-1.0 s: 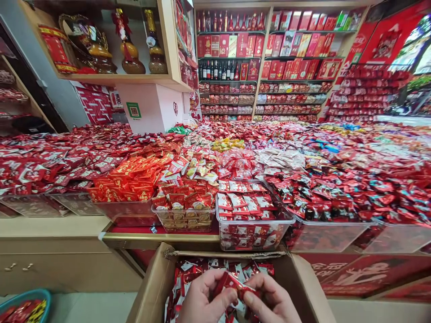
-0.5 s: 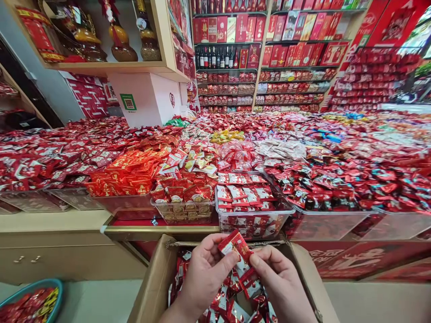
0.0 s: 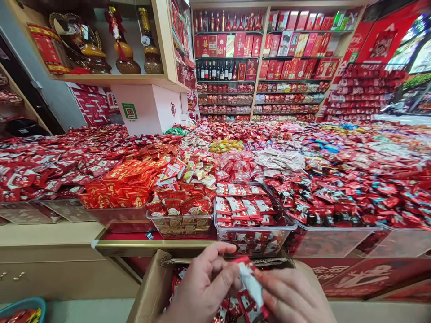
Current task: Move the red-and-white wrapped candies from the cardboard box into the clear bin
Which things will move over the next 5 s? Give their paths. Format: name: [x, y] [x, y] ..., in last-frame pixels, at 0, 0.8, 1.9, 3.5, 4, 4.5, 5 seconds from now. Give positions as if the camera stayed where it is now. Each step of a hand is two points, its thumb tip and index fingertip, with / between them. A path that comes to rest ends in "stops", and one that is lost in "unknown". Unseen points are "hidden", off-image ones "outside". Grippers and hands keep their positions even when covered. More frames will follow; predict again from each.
red-and-white wrapped candy: [248, 283] [252, 204] [238, 188] hidden hidden hidden hidden
red-and-white wrapped candy: hidden hidden hidden hidden hidden [227, 309] [234, 282]
left hand: [236, 263]/[236, 251] [237, 210]/[236, 213] [241, 199]/[242, 181] unknown

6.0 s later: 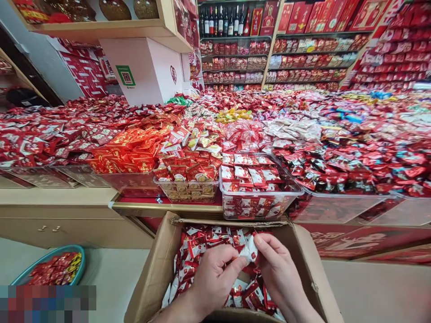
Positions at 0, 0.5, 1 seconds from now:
red-and-white wrapped candy: [250, 249] [237, 256] [243, 246]
left hand: [245, 260]/[240, 279] [247, 261]/[249, 254] [241, 246]/[249, 244]
right hand: [257, 239]/[256, 246] [245, 252]/[247, 260] [251, 249]/[249, 256]

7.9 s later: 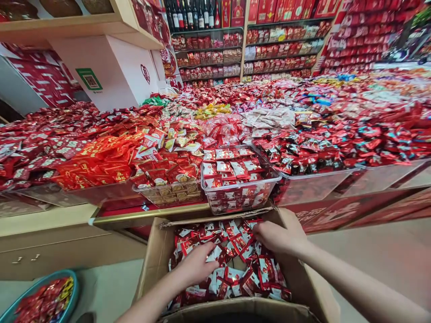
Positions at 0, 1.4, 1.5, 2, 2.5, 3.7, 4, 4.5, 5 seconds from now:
red-and-white wrapped candy: hidden hidden hidden hidden [228, 238] [226, 246] [233, 241] [247, 250] hidden
left hand: [218, 263]/[220, 255] [237, 232]/[241, 229] [237, 235]/[241, 231] [225, 264]/[225, 257] [214, 248]/[215, 238] [218, 236]/[221, 235] [213, 235]/[216, 234] [199, 250]/[205, 232] [203, 238]/[206, 241]
right hand: [259, 236]/[258, 242] [243, 236]/[243, 225] [243, 238]/[242, 228] [236, 234]/[236, 234] [230, 238]/[232, 237] [230, 245]/[233, 243] [240, 237]/[240, 238] [254, 247]/[247, 249] [259, 254]/[247, 246]

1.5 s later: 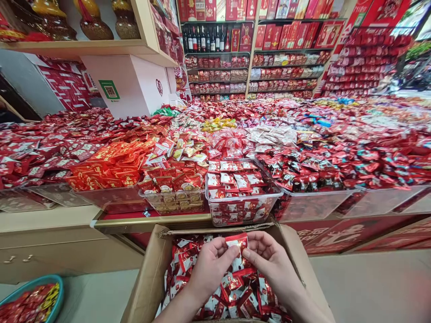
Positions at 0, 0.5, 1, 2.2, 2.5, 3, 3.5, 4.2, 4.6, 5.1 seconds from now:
red-and-white wrapped candy: hidden hidden [229, 252] [228, 259] [234, 255] [247, 267] hidden hidden hidden hidden
red-and-white wrapped candy: hidden hidden hidden hidden hidden hidden hidden [231, 245] [221, 242] [236, 256]
left hand: [239, 248]/[243, 245] [224, 280]/[224, 272] [213, 261]/[215, 251] [220, 247]/[222, 248] [214, 246]/[217, 246] [198, 263]/[205, 244] [203, 250]/[206, 254] [219, 234]/[219, 237] [222, 239]/[222, 227] [231, 257]/[230, 229]
right hand: [245, 252]/[244, 242] [237, 249]/[236, 249] [231, 252]/[232, 252] [231, 258]/[234, 257] [242, 251]/[241, 253] [254, 264]/[247, 265] [259, 272]/[247, 263] [242, 239]/[241, 245] [238, 257]/[234, 251] [246, 238]/[242, 239]

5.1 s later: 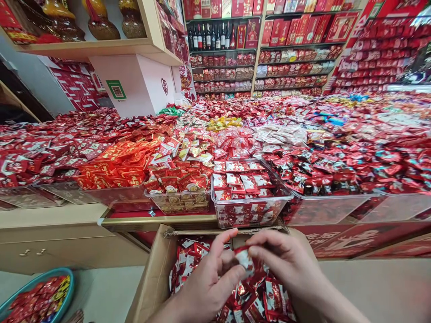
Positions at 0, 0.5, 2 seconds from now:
red-and-white wrapped candy: [244, 260] [234, 179] [234, 180]
left hand: [239, 261]/[237, 232] [228, 189]/[230, 186] [230, 188]/[226, 190]
right hand: [255, 242]/[250, 242] [244, 185]/[241, 186] [242, 187]/[239, 188]

